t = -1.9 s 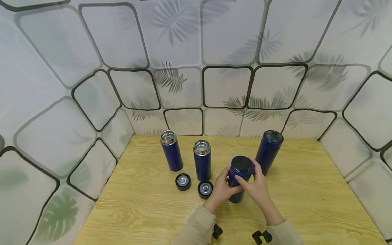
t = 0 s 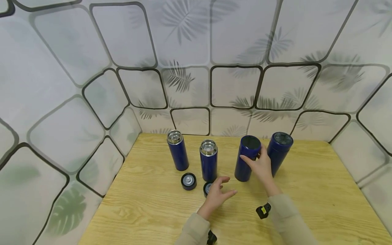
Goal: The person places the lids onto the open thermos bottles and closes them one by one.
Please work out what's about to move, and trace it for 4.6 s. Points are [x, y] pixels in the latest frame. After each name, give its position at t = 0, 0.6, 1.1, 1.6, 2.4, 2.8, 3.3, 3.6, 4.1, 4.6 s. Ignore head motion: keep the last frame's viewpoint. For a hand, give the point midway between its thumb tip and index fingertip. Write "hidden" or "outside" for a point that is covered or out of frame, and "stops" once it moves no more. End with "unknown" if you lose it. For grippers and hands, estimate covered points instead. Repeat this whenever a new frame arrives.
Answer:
blue and black thermos lid: [208, 189] [208, 189] [208, 189] [208, 189] [208, 189] [208, 189] [211, 190] [211, 190] [216, 190] [230, 190]
left hand: [233, 183] [232, 184] [226, 186] [212, 188] [203, 187] [202, 187] [200, 187] [200, 186] [202, 180] [203, 166]
right hand: [248, 148] [250, 145] [252, 163] [244, 176] [225, 183] [216, 186] [211, 191] [212, 190] [215, 191] [229, 190]

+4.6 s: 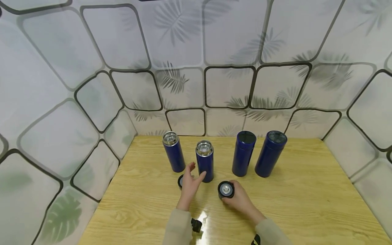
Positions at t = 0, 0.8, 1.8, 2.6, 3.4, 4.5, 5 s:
blue thermos bottle: [205, 162] [205, 162] [223, 175] [227, 180] stops
blue and black thermos lid: [226, 190] [244, 186] [249, 169] [240, 161] [228, 164] stops
left hand: [200, 166] [205, 155] [224, 169] [229, 174] stops
right hand: [226, 190] [243, 184] [250, 168] [239, 159] [224, 164] [231, 163] [230, 164]

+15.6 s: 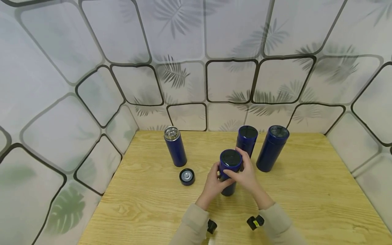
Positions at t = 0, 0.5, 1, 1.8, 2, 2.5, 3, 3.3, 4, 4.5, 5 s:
blue thermos bottle: [228, 176] [229, 176] [229, 177] [229, 177] [230, 177] [229, 177] [229, 176] [229, 174] [219, 156] [216, 150] [216, 149]
blue and black thermos lid: [231, 160] [231, 160] [231, 160] [231, 161] [231, 160] [231, 161] [231, 161] [230, 158] [219, 140] [216, 135] [216, 134]
left hand: [230, 169] [229, 169] [229, 169] [230, 170] [230, 170] [230, 171] [230, 171] [230, 169] [220, 153] [218, 147] [217, 146]
right hand: [230, 158] [230, 159] [231, 160] [230, 159] [230, 160] [230, 159] [234, 162] [239, 167] [241, 180] [244, 181] [244, 181]

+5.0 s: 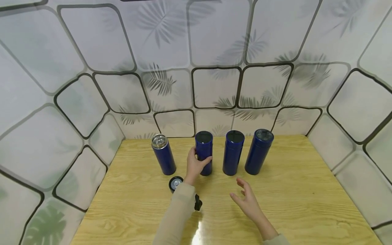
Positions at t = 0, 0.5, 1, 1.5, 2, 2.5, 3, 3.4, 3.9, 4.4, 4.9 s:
blue and black thermos lid: [176, 184] [176, 184] [176, 184] [176, 184] [176, 184] [176, 184] [175, 185] [176, 189] [189, 188] [206, 189] [224, 187]
left hand: [206, 151] [202, 157] [203, 171] [193, 174] [169, 178] [151, 184] [150, 185] [151, 184] [156, 174] [160, 156] [163, 149]
right hand: [234, 185] [233, 186] [232, 187] [227, 179] [207, 174] [186, 178] [176, 185] [177, 188] [189, 187] [205, 187] [223, 185]

